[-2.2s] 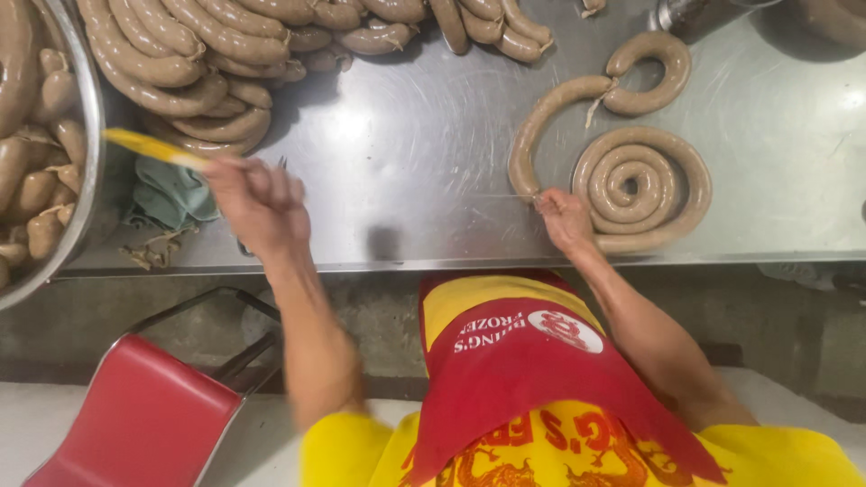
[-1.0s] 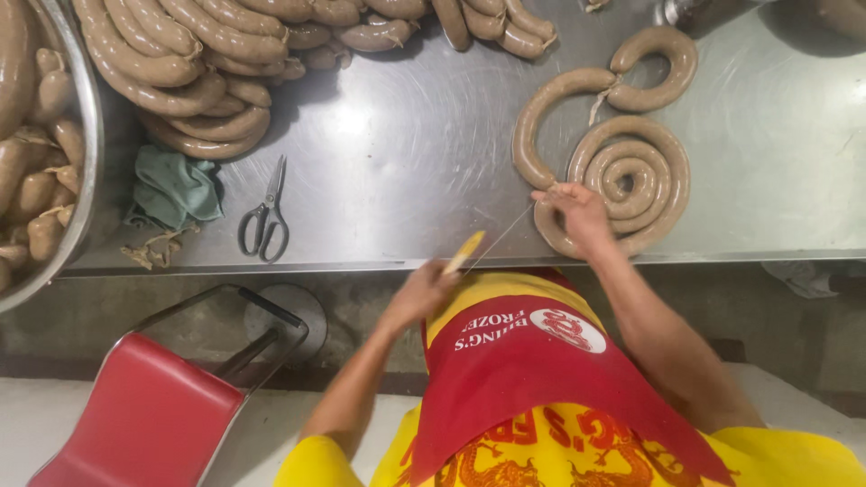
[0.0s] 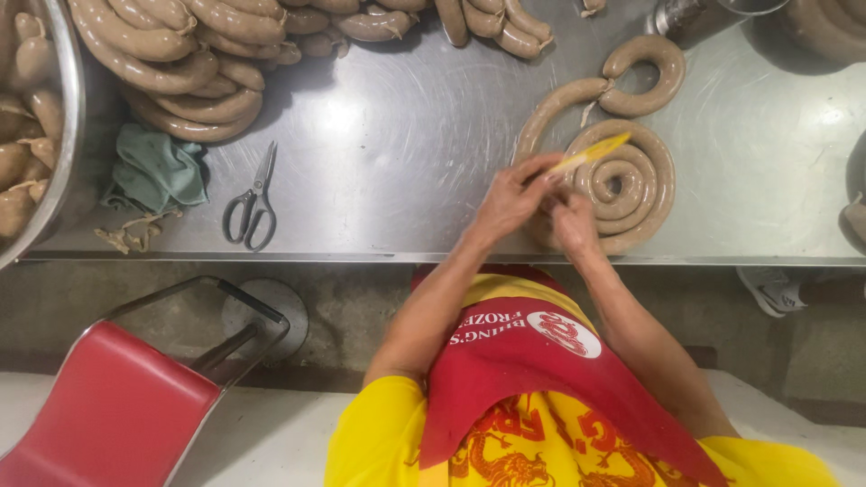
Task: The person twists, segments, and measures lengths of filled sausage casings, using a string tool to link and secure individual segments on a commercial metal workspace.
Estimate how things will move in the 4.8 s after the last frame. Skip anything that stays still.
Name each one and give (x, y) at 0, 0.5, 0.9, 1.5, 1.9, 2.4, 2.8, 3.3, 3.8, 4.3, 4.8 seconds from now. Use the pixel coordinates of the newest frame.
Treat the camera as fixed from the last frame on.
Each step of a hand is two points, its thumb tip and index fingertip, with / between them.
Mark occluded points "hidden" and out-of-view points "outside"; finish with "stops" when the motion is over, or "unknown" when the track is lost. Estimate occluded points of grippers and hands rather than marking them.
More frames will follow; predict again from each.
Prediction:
yellow netting needle with string: (585, 156) (535, 239) (399, 133) (587, 217) (324, 138) (517, 184) (549, 260) (420, 149) (364, 210) stops
black-handled scissors: (254, 202) (254, 202) (254, 202) (254, 202) (254, 202) (254, 202) (254, 202) (254, 202) (250, 201) (408, 239) (490, 238)
pair of curved sausage links: (602, 87) (605, 81) (619, 85) (612, 84) (616, 84) (620, 81) (616, 85) (596, 82) (588, 82) (596, 77) (597, 85)
left hand: (552, 179)/(561, 162) (532, 247)/(535, 235) (396, 178)/(408, 179) (564, 235)/(574, 210) (380, 178)/(402, 187) (506, 193)/(508, 186) (544, 270)/(550, 259) (387, 172)/(396, 185) (257, 221)/(237, 206) (417, 241)/(409, 217) (479, 266)/(490, 231)
right hand: (547, 196)/(542, 190) (538, 188)/(532, 189) (540, 184)/(539, 190) (554, 200)/(551, 192) (533, 189)/(532, 190) (556, 223)/(575, 187) (548, 202)/(536, 205) (514, 190)/(521, 191) (521, 189)/(531, 175) (528, 193)/(523, 195) (538, 203)/(527, 193)

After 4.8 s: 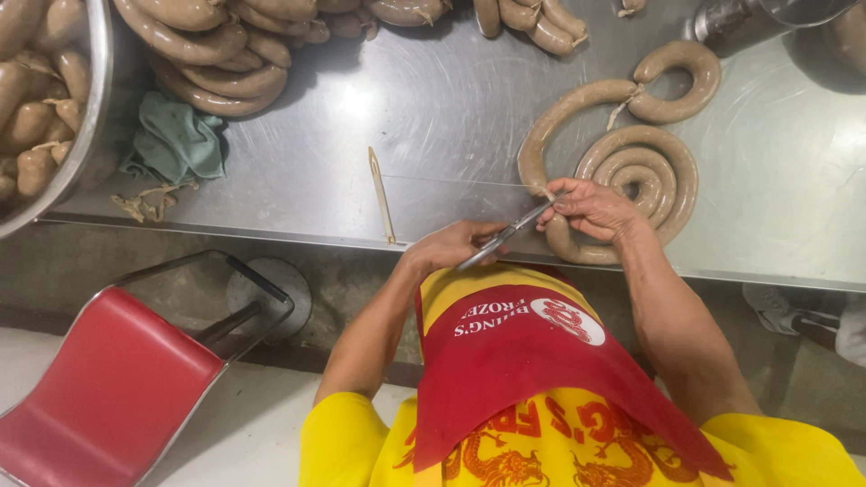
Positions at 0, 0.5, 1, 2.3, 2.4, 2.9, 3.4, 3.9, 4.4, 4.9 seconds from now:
yellow netting needle with string: (382, 196) (382, 196) (382, 196) (598, 240) (607, 249) (476, 131) (378, 157) (422, 272) (407, 281) (321, 274)
black-handled scissors: (506, 234) (383, 187) (297, 198) (289, 188) stops
long coiled sausage: (636, 189) (620, 198) (620, 198) (628, 195) (649, 206) (657, 196) (661, 182) (653, 167) stops
pair of curved sausage links: (633, 91) (652, 81) (619, 48) hidden hidden hidden hidden hidden hidden hidden
left hand: (493, 261)/(507, 227) (396, 206)/(380, 176) (307, 219)/(283, 200) (575, 255)/(594, 233) (579, 255)/(598, 239) (482, 149)/(485, 138) (402, 160)/(414, 155) (419, 285)/(418, 276) (398, 292)/(399, 282) (339, 287)/(346, 277)
right hand: (559, 204)/(548, 193) (602, 133)/(604, 114) (631, 13)/(622, 26) (598, 178)/(599, 153) (639, 166)/(644, 151) (667, 237)/(676, 237) (516, 181)/(508, 179) (509, 174)/(515, 157) (503, 191)/(514, 198) (497, 212)/(516, 194)

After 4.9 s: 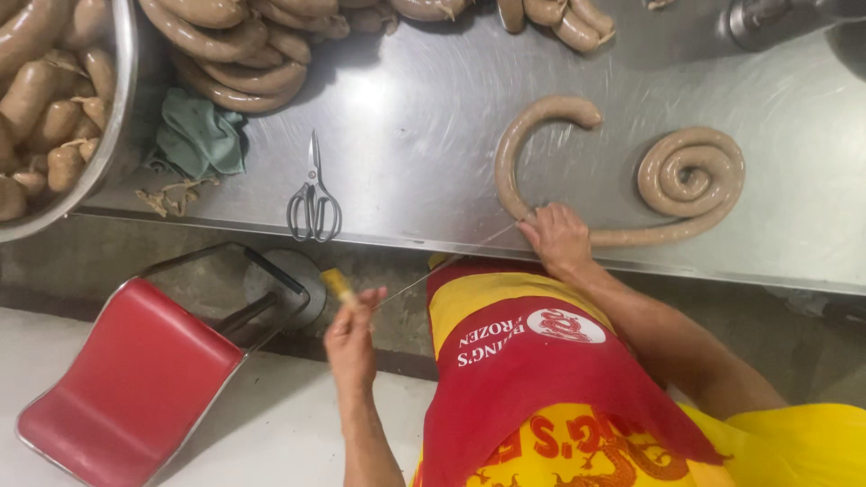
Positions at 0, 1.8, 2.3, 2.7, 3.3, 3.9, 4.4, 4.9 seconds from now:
yellow netting needle with string: (344, 292) (414, 284) (577, 181) (144, 221) (549, 178) (568, 157) (249, 209) (500, 182)
long coiled sausage: (681, 187) (660, 190) (666, 189) (669, 188) (655, 191) (650, 186) stops
left hand: (363, 308)/(369, 297) (415, 304)/(410, 300) (551, 203)/(551, 181) (196, 240)/(232, 238) (531, 192)/(538, 170) (545, 191)/(549, 166) (284, 227)/(322, 255) (483, 187)/(488, 182)
right hand: (517, 230)/(537, 212) (536, 193)/(530, 199) (534, 196)/(529, 192) (528, 190)/(529, 192) (524, 196)/(521, 188) (526, 185)/(510, 186) (516, 184)/(515, 183) (537, 208)/(564, 167)

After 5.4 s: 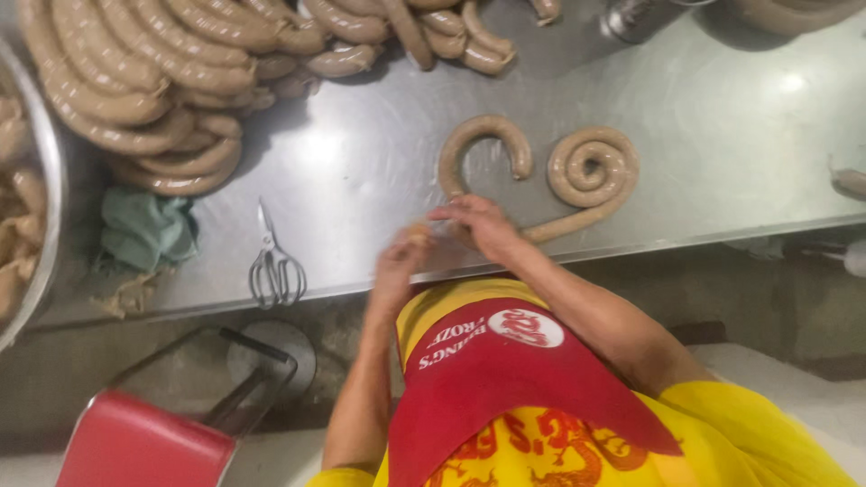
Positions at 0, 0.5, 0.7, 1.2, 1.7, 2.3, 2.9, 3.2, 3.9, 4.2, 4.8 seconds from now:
yellow netting needle with string: (417, 234) (83, 268) (161, 217) (470, 221) (341, 252) (323, 306) (405, 340) (369, 364) (396, 344) (389, 350) (407, 338)
long coiled sausage: (589, 173) (603, 178) (588, 174) (611, 187) (641, 176) (589, 179) (589, 180) (560, 187) (562, 181) (566, 177) (584, 173)
second pair of curved sausage links: hidden hidden hidden (404, 150) (401, 143) (348, 152) (356, 156) (365, 210) (380, 215) (367, 216) (390, 218)
left hand: (422, 240)/(432, 235) (68, 269)/(123, 270) (199, 231)/(215, 240) (474, 239)/(481, 236) (339, 250)/(347, 233) (306, 308)/(318, 289) (395, 346)/(412, 327) (367, 374)/(384, 353) (403, 356)/(416, 344) (391, 354)/(403, 342) (408, 347)/(421, 339)
right hand: (452, 209)/(443, 210) (432, 184)/(442, 188) (391, 174)/(399, 142) (615, 129)/(620, 127) (521, 197)/(515, 202) (467, 241)/(463, 244) (485, 252)/(487, 228) (428, 264)/(434, 248) (409, 251)/(432, 238) (429, 264)/(442, 255) (437, 248)/(449, 239)

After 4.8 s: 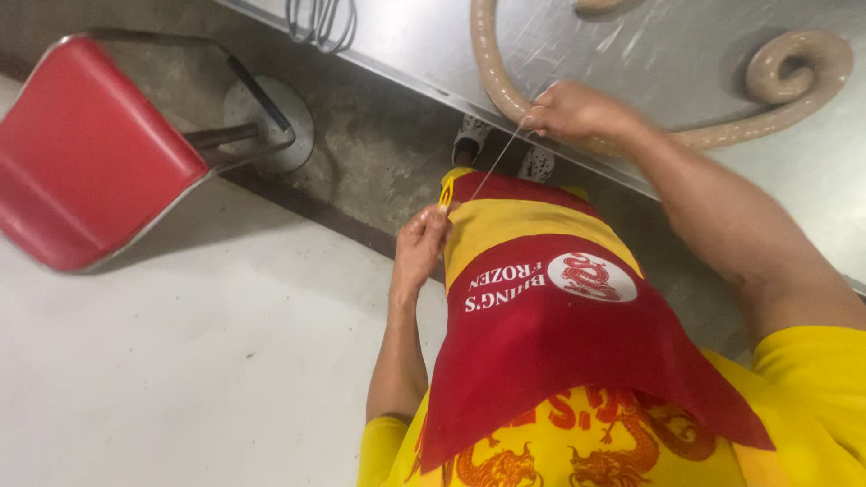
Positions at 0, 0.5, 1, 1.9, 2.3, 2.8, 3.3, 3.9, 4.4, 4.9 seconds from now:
yellow netting needle with string: (444, 200) (449, 130) (455, 97) (471, 15) (476, 153) (546, 51) (391, 230) (673, 17) (555, 125) (329, 137)
long coiled sausage: (769, 108) (719, 119) (695, 124) (698, 116) (699, 123) (692, 111) (734, 57) (768, 132) (750, 115) (710, 133)
second pair of curved sausage links: (490, 47) outside outside outside outside outside outside outside outside outside
left hand: (443, 210)/(457, 208) (442, 145)/(447, 131) (436, 65)/(450, 58) (484, 46)/(482, 5) (477, 155)/(478, 147) (536, 57)/(530, 41) (387, 228)/(386, 223) (616, 51)/(620, 5) (539, 141)/(537, 130) (319, 169)/(330, 168)
right hand: (524, 115)/(541, 113) (523, 99)/(518, 102) (508, 102)/(504, 102) (522, 91)/(520, 86) (526, 85)/(518, 95) (500, 108)/(504, 108) (513, 57)/(502, 68) (568, 70)/(565, 80) (565, 53)/(557, 60) (535, 67)/(528, 81)

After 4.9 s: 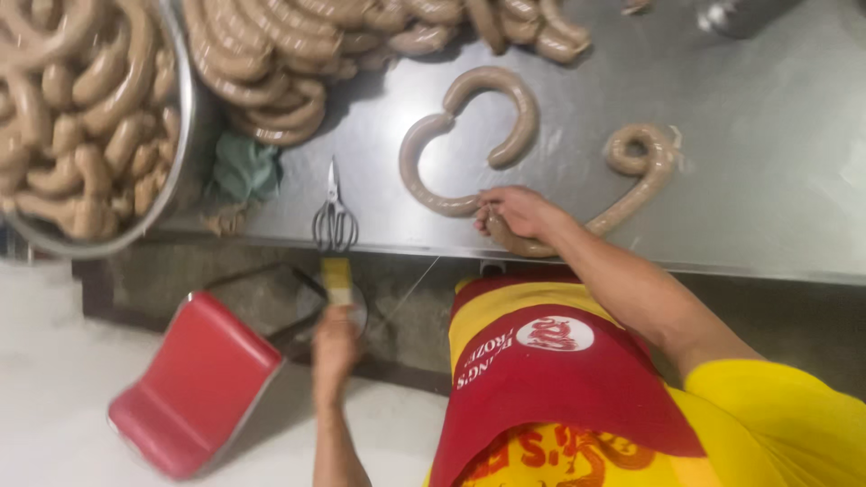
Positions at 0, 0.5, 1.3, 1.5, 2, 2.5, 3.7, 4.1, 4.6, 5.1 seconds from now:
yellow netting needle with string: (338, 287) (511, 194) (232, 321) (366, 274) (491, 184) (259, 269) (343, 161) (343, 161) (343, 161) (350, 147)
black-handled scissors: (334, 211) (334, 211) (334, 211) (334, 211) (334, 211) (334, 211) (439, 248) (402, 228) (318, 187) (318, 182)
long coiled sausage: (633, 193) (598, 180) (608, 171) (598, 170) (611, 161) (602, 172) (567, 184) (565, 200) (622, 168) (611, 203)
second pair of curved sausage links: (451, 118) (441, 100) (449, 84) (449, 92) (449, 97) (464, 82) (445, 87) (458, 98) stops
left hand: (342, 311)/(352, 308) (470, 230)/(474, 205) (249, 317)/(265, 315) (357, 296)/(372, 297) (469, 214)/(474, 196) (225, 281)/(258, 291) (433, 279)/(436, 242) (402, 233)/(395, 208) (329, 205)/(310, 190) (361, 180)/(343, 169)
right hand: (480, 194)/(480, 203) (480, 220)/(478, 189) (467, 198)/(469, 203) (476, 188)/(465, 193) (487, 201)/(475, 195) (477, 171)/(483, 173) (464, 187)/(453, 182) (487, 168)/(481, 125) (670, 179)/(671, 162) (595, 222)/(610, 195)

